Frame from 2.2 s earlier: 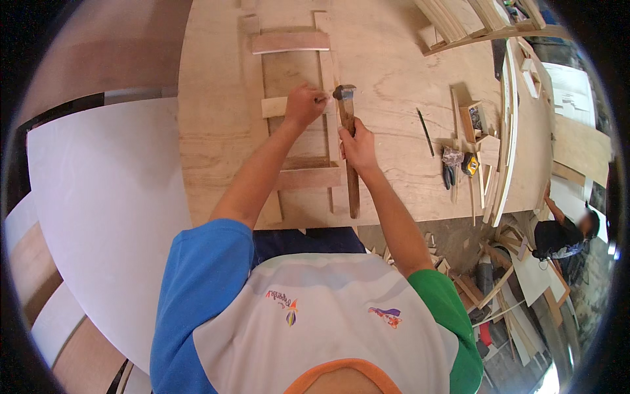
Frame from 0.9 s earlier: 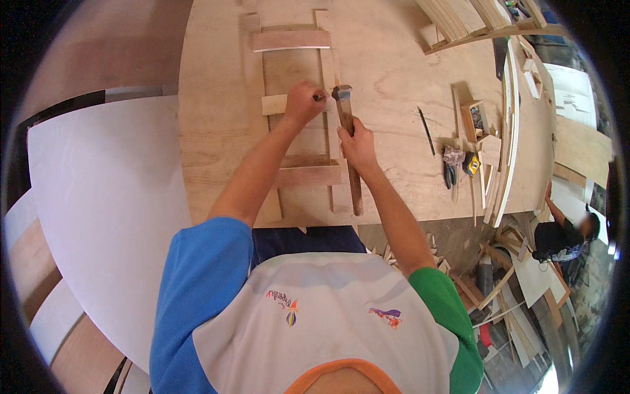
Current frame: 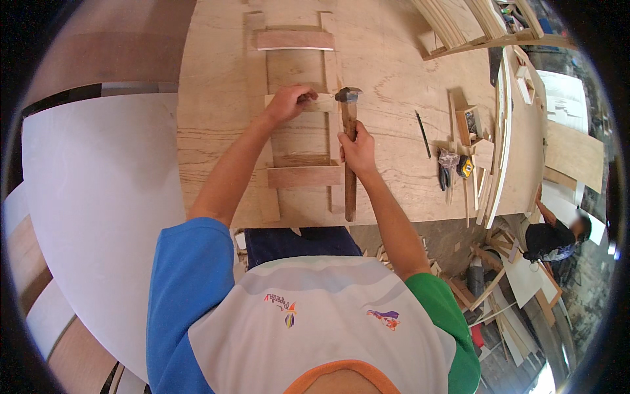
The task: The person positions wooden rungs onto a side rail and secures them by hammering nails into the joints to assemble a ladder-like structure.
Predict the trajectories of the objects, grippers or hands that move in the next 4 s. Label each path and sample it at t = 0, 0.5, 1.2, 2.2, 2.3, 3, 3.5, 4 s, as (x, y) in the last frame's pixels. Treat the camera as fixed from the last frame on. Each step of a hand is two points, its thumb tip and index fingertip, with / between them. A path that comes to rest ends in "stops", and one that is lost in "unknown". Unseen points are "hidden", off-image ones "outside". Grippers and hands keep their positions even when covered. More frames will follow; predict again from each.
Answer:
wooden-handled hammer: (349, 135) (347, 133) (347, 135) (347, 135) (346, 134) (349, 129) (369, 143) (369, 196)
left hand: (308, 102)/(314, 95) (307, 101)/(312, 94) (308, 100)/(309, 94) (308, 100)/(307, 94) (307, 100)/(307, 94) (307, 104)/(307, 99) (306, 101)/(306, 97) (302, 139)/(308, 126)
right hand: (340, 133)/(345, 130) (340, 130)/(344, 125) (341, 134)/(347, 127) (339, 135)/(343, 129) (340, 138)/(343, 131) (340, 130)/(345, 119) (363, 142)/(365, 139) (363, 197)/(366, 192)

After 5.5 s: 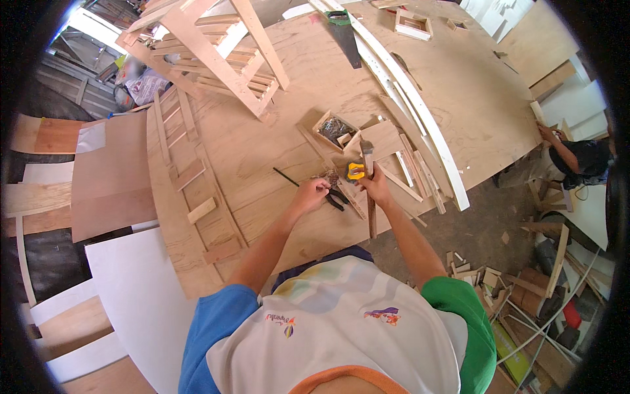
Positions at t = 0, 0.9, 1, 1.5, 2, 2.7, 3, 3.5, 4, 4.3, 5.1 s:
wooden-handled hammer: (370, 177) (361, 149) (361, 150) (361, 151) (359, 150) (359, 148) (360, 147) (360, 148) (360, 144) (363, 142) (282, 206)
bunch of small nails: hidden hidden hidden hidden hidden hidden hidden hidden (331, 136) (336, 141) (261, 213)
left hand: (328, 191)/(327, 186) (336, 140)/(339, 135) (337, 140)/(342, 136) (336, 138)/(341, 138) (336, 137)/(343, 130) (339, 137)/(342, 134) (340, 138)/(341, 134) (339, 142)/(339, 133) (336, 138)/(332, 135) (340, 142)/(339, 139) (268, 213)/(263, 209)
right hand: (359, 180)/(361, 164) (354, 149)/(353, 137) (354, 151)/(353, 139) (354, 151)/(354, 139) (352, 151)/(352, 139) (352, 148)/(352, 139) (352, 147)/(352, 139) (353, 147)/(352, 139) (354, 143)/(351, 138) (351, 139)/(354, 138) (268, 209)/(272, 206)

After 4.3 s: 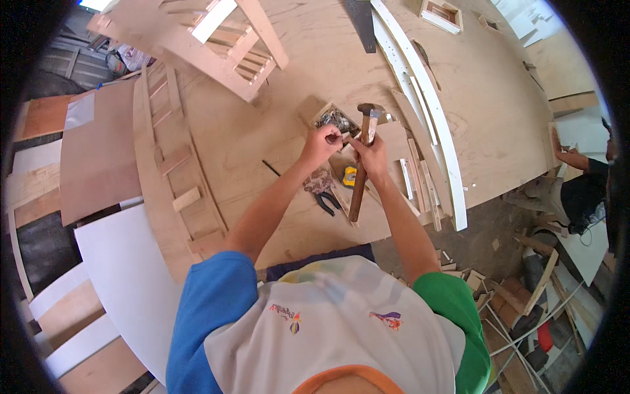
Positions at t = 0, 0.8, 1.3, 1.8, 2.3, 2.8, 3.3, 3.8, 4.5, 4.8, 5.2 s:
wooden-handled hammer: (365, 146) (268, 209) (232, 244) (224, 218) (224, 190) (219, 184) (218, 183) (220, 183) stops
bunch of small nails: (335, 139) (245, 213) (218, 241) (211, 220) (202, 188) (205, 186) stops
left hand: (339, 141)/(338, 138) (253, 213)/(247, 209) (224, 241)/(221, 237) (214, 219)/(212, 217) (203, 190)/(203, 185) (207, 187)/(206, 180) (208, 187)/(206, 177) (208, 187)/(207, 178) (210, 187)/(210, 183) stops
right hand: (352, 141)/(356, 139) (252, 211)/(257, 207) (221, 245)/(228, 239) (215, 220)/(221, 214) (216, 193)/(222, 188) (213, 187)/(220, 182) (212, 186)/(217, 182) (215, 186)/(220, 181) (215, 186)/(220, 182) stops

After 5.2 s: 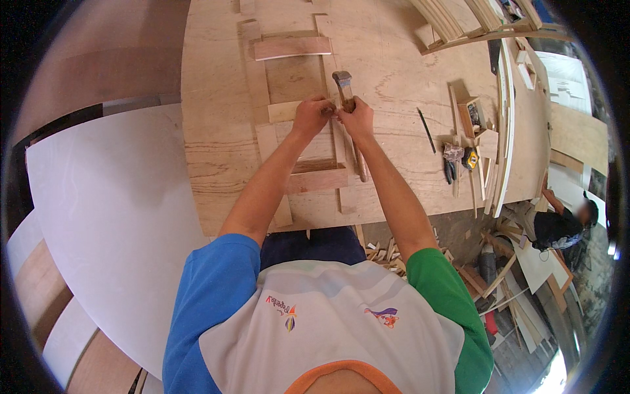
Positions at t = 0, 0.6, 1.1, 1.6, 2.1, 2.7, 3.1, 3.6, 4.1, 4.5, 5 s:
wooden-handled hammer: (349, 110) (358, 123) (358, 144) (357, 141) (355, 139) (355, 138) (354, 137) (359, 140) stops
bunch of small nails: (328, 109) (329, 111) (325, 110) (327, 108) (324, 105) (323, 104) (322, 104) (323, 104) (324, 104) (320, 102) (316, 100)
left hand: (332, 112)/(331, 109) (334, 112)/(333, 108) (332, 112)/(331, 106) (332, 110)/(331, 105) (332, 110)/(331, 103) (331, 111)/(332, 104) (330, 110)/(331, 105) (331, 109)/(331, 103) (332, 109)/(330, 103) (328, 108)/(328, 101) (319, 104)/(321, 98)
right hand: (340, 110)/(345, 108) (343, 116)/(352, 118) (347, 140)/(355, 142) (344, 139)/(352, 136) (345, 138)/(353, 134) (347, 138)/(354, 133) (347, 139)/(354, 134) (346, 136)/(354, 135) stops

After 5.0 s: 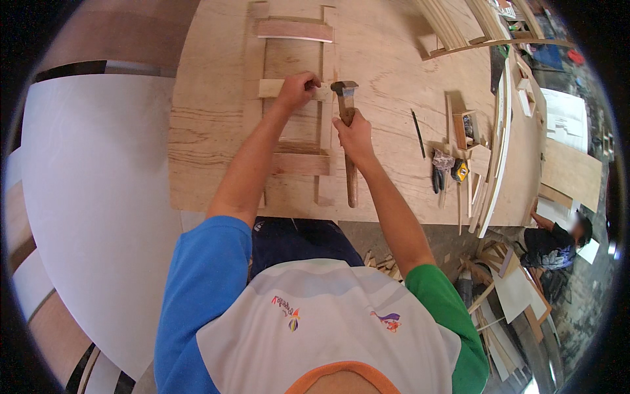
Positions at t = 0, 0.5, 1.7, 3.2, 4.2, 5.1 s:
wooden-handled hammer: (348, 126) (349, 131) (344, 128) (349, 129) (344, 139) (341, 130)
bunch of small nails: (310, 85) (316, 89) (313, 91) (302, 83) stops
left hand: (313, 90)/(315, 84) (322, 93)/(320, 86) (322, 99)/(323, 93) (309, 90)/(312, 76) (303, 90)/(305, 82) (302, 88)/(305, 82)
right hand: (334, 119)/(344, 122) (337, 125)/(345, 124) (337, 125)/(344, 121) (339, 124)/(347, 124) (334, 144)/(342, 140) (333, 132)/(341, 131)

